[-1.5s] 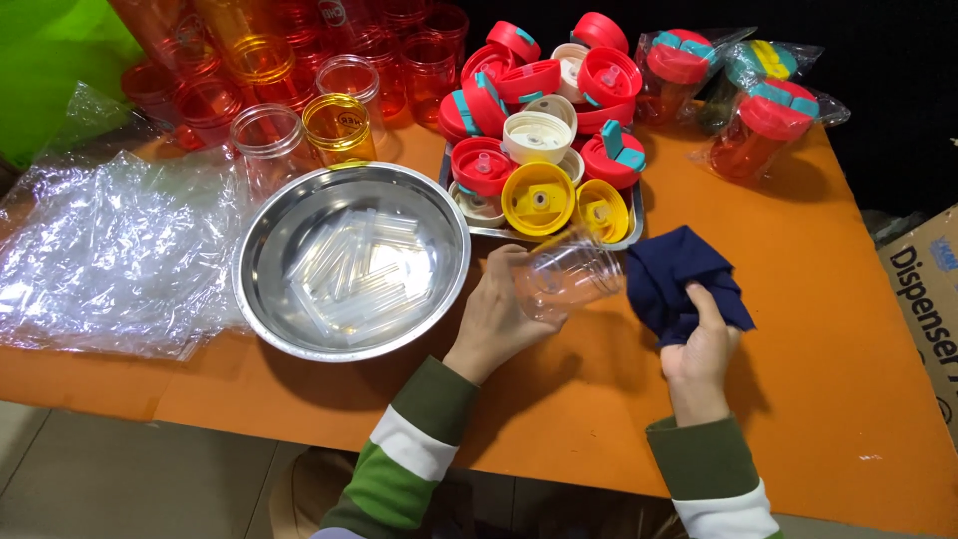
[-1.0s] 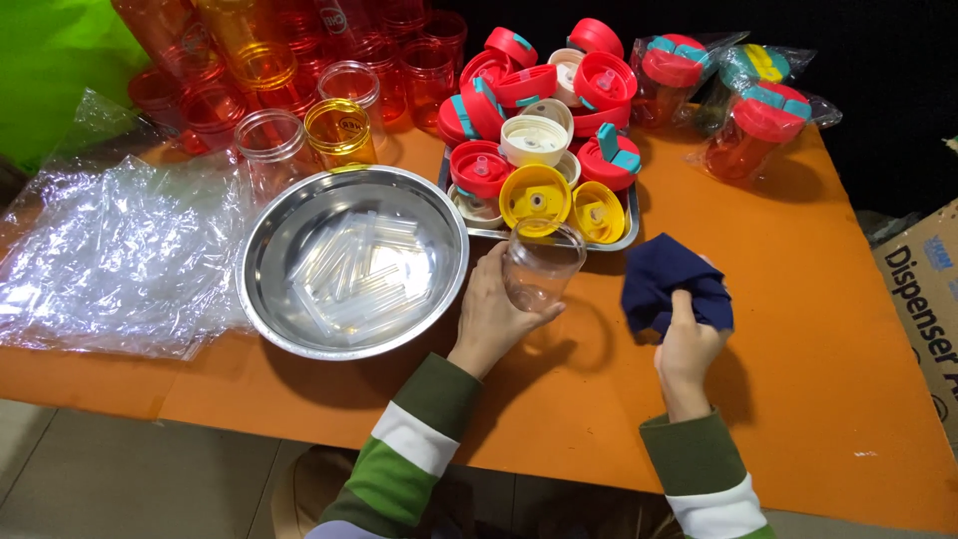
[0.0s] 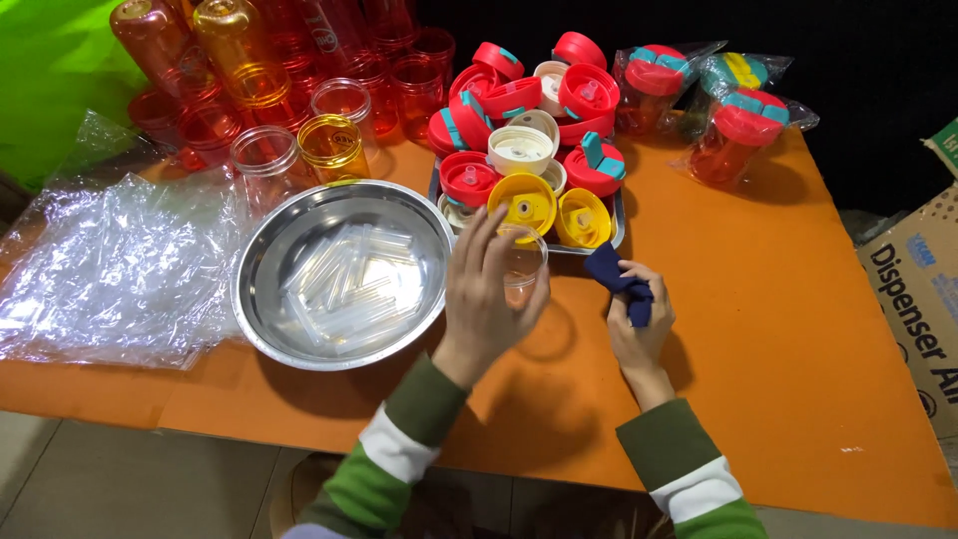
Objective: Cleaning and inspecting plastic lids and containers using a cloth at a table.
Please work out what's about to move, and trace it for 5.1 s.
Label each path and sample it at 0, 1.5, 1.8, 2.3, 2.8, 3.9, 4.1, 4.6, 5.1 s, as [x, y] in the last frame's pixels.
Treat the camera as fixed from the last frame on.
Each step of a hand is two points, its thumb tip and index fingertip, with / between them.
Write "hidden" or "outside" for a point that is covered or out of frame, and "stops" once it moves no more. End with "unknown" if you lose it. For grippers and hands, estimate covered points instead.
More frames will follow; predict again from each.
navy blue cloth: [620, 281] [664, 281] [671, 263] [626, 271] [650, 283] [631, 278] [635, 277] [659, 285] [638, 301]
white lid with gray flap: [521, 151] [630, 264] [625, 282] [597, 275] [605, 288] [593, 280] [594, 281] [588, 264] [600, 285]
left hand: [542, 266]/[524, 226] [617, 267]/[619, 258] [606, 286]/[610, 274] [585, 280]/[589, 266] [586, 290]/[593, 281] [575, 284]/[583, 275] [577, 284]/[588, 276] [569, 280]/[572, 268] [585, 289]/[590, 279]
right hand: [626, 287]/[622, 281] [653, 274]/[659, 255] [674, 273]/[680, 242] [626, 297]/[618, 255] [623, 300]/[637, 302] [610, 309]/[609, 265] [609, 307]/[613, 263] [695, 263]/[674, 249] [633, 270]/[652, 261]

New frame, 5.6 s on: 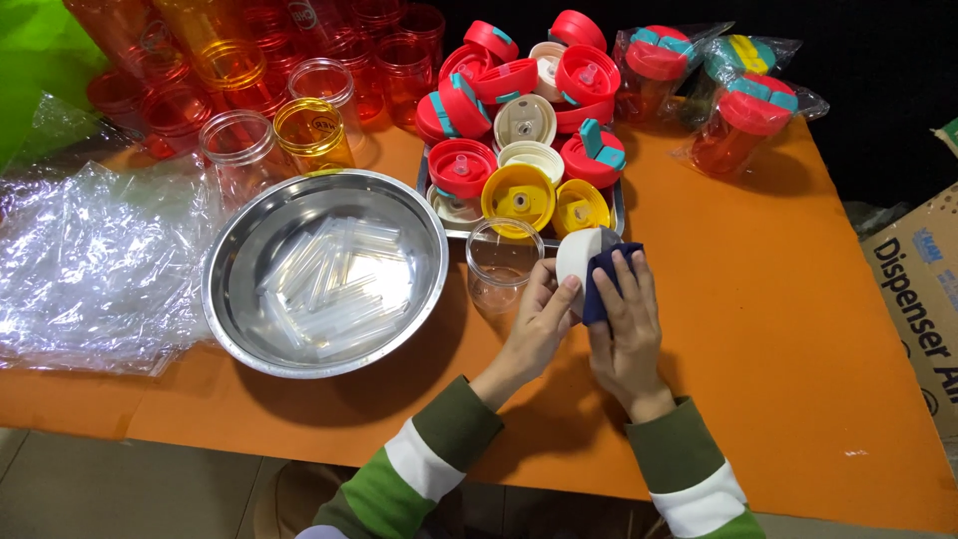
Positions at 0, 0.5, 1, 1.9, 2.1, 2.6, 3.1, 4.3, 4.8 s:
navy blue cloth: [611, 280] [617, 289] [631, 285] [642, 288] [623, 290] [631, 293] [600, 323] [616, 315] [614, 330]
white lid with gray flap: [588, 269] [590, 267] [611, 310] [619, 308] [604, 314] [618, 307] [599, 273] [604, 303] [607, 296]
left hand: [570, 278]/[576, 269] [567, 277]/[578, 265] [603, 320]/[611, 306] [607, 329]/[612, 317] [602, 331]/[607, 320] [606, 332]/[611, 316] [577, 292]/[586, 277] [594, 312]/[591, 315] [591, 309]/[589, 303]
right hand: [596, 313]/[598, 267] [601, 322]/[589, 282] [627, 314]/[607, 282] [642, 295]/[632, 264] [618, 311]/[601, 282] [644, 264]/[614, 266] [630, 291]/[608, 284] [636, 290]/[602, 273] [664, 275]/[603, 271]

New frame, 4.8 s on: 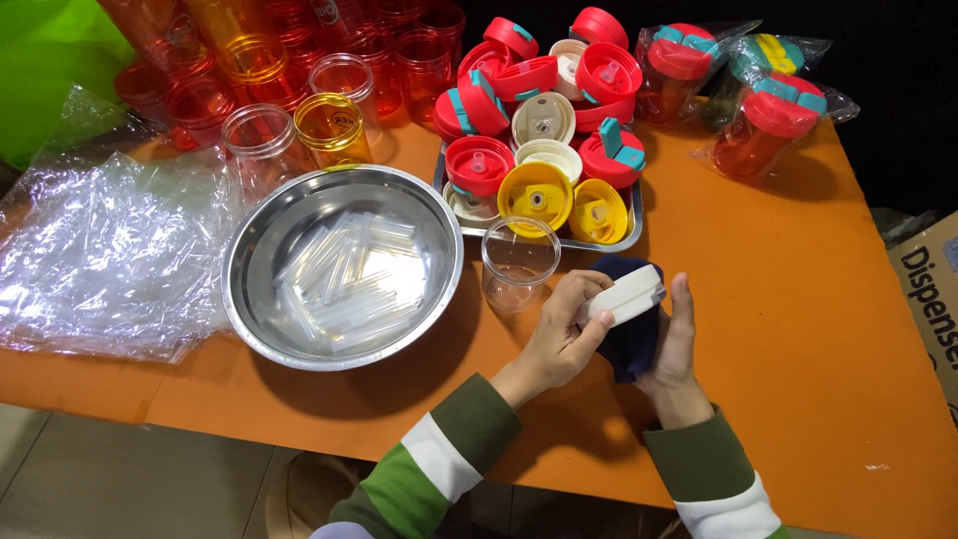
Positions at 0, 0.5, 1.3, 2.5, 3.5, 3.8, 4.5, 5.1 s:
navy blue cloth: [629, 332] [657, 288] [642, 294] [626, 305] [639, 310] [618, 328] [626, 301] [641, 297]
white lid with gray flap: [623, 298] [636, 289] [607, 303] [592, 327] [599, 327] [597, 308] [598, 315] [615, 311]
left hand: [606, 310]/[604, 305] [605, 318]/[624, 273] [599, 331]/[589, 282] [576, 346]/[583, 291] [598, 342]/[596, 299] [603, 329]/[585, 293] [597, 333]/[591, 297] [600, 346]/[612, 287]
right hand: [682, 278]/[619, 272] [614, 300]/[654, 248] [644, 316]/[632, 278] [623, 337]/[612, 293] [648, 332]/[628, 286] [663, 287]/[601, 278] [596, 328]/[616, 278] [596, 318]/[632, 269]

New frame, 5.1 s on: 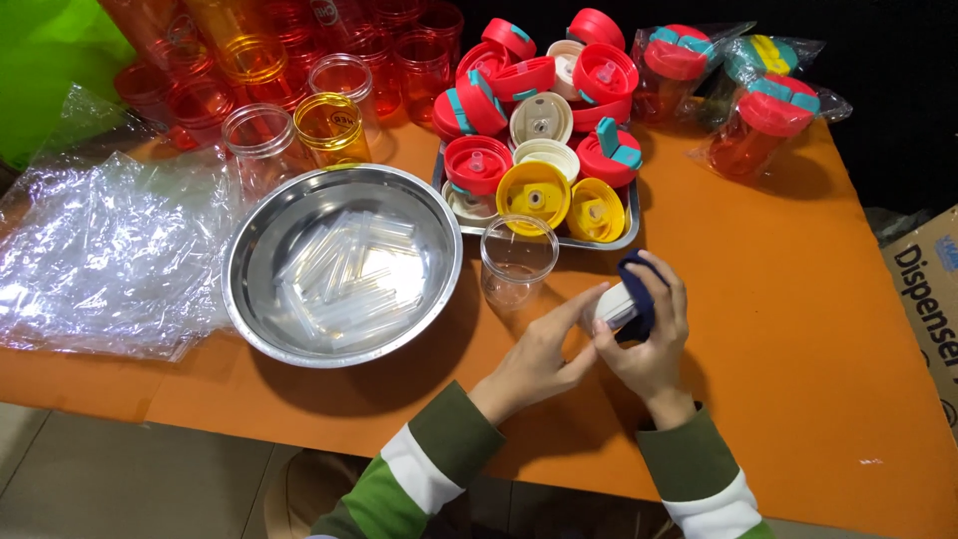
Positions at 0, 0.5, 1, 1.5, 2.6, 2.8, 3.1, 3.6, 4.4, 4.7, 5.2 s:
navy blue cloth: [638, 295] [644, 288] [643, 277] [647, 270] [636, 299] [665, 296] [656, 296] [658, 280] [647, 282] [647, 298] [602, 312]
white lid with gray flap: [612, 308] [598, 283] [608, 296] [613, 304] [590, 279] [610, 293] [614, 288] [614, 298] [608, 308] [586, 288] [587, 284]
left hand: [598, 344]/[609, 285] [580, 313]/[566, 273] [595, 324]/[581, 260] [602, 330]/[591, 266] [563, 304]/[556, 253] [587, 320]/[576, 262] [607, 332]/[582, 269] [608, 334]/[618, 302] [619, 352]/[586, 264] [601, 322]/[557, 255] [590, 325]/[559, 256]
right hand: [594, 316]/[629, 267] [633, 312]/[645, 265] [646, 305]/[643, 257] [656, 304]/[643, 253] [625, 332]/[627, 285] [661, 318]/[660, 277] [660, 321]/[648, 295] [665, 302]/[638, 279] [620, 282]/[627, 275] [648, 281]/[651, 294] [601, 343]/[583, 332]

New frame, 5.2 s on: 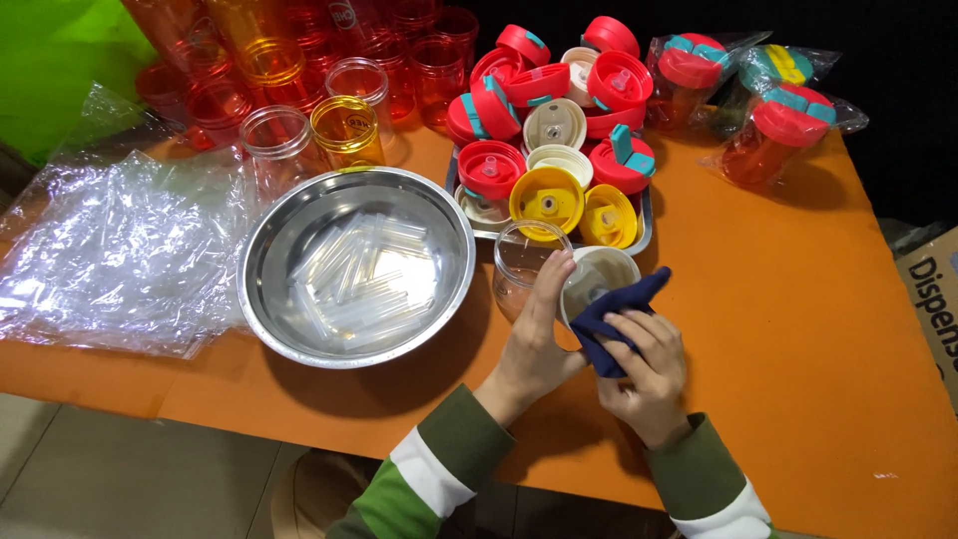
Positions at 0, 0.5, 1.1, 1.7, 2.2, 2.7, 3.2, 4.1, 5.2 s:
navy blue cloth: [614, 317] [642, 307] [643, 307] [712, 312] [637, 305] [641, 313] [636, 314] [649, 326] [635, 328]
white lid with gray flap: [600, 289] [605, 301] [607, 304] [615, 311] [608, 312] [609, 322] [607, 327] [611, 326] [625, 287]
left hand: [601, 330]/[573, 261] [614, 349]/[590, 270] [616, 346]/[589, 269] [624, 358]/[598, 275] [624, 354]/[604, 278] [632, 372]/[614, 282] [636, 382]/[619, 284] [630, 385]/[610, 269] [593, 317]/[592, 267]
right hand: [612, 348]/[595, 337] [641, 345]/[617, 334] [644, 358]/[616, 348] [761, 331]/[735, 323] [635, 341]/[621, 321] [631, 355]/[618, 317] [633, 366]/[610, 325] [613, 358]/[631, 334] [627, 343]/[609, 329]

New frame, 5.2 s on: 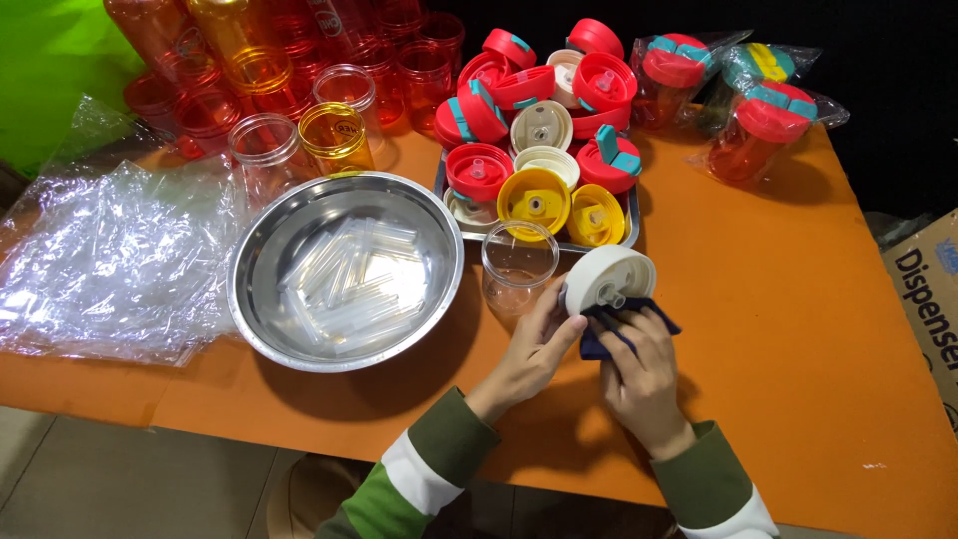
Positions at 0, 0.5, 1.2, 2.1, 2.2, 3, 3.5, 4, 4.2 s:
navy blue cloth: [621, 325] [620, 321] [600, 327] [627, 323] [610, 342] [610, 339] [608, 333] [626, 320] [610, 333]
white lid with gray flap: [609, 284] [602, 283] [600, 283] [591, 303] [598, 306] [612, 293] [599, 300] stops
left hand: [578, 315]/[577, 266] [568, 303]/[567, 262] [572, 306]/[583, 283] [560, 289]/[577, 299] [563, 295]/[581, 305] [582, 309]/[595, 290] [573, 299]/[582, 284] [570, 293]/[576, 275] [566, 291]/[576, 270]
right hand: [614, 340]/[595, 326] [605, 343]/[579, 320] [603, 337]/[583, 324] [624, 351]/[594, 332] [585, 367]/[581, 350] [597, 346]/[596, 333] [592, 347]/[595, 338] [601, 337]/[611, 325] [585, 346]/[586, 329]

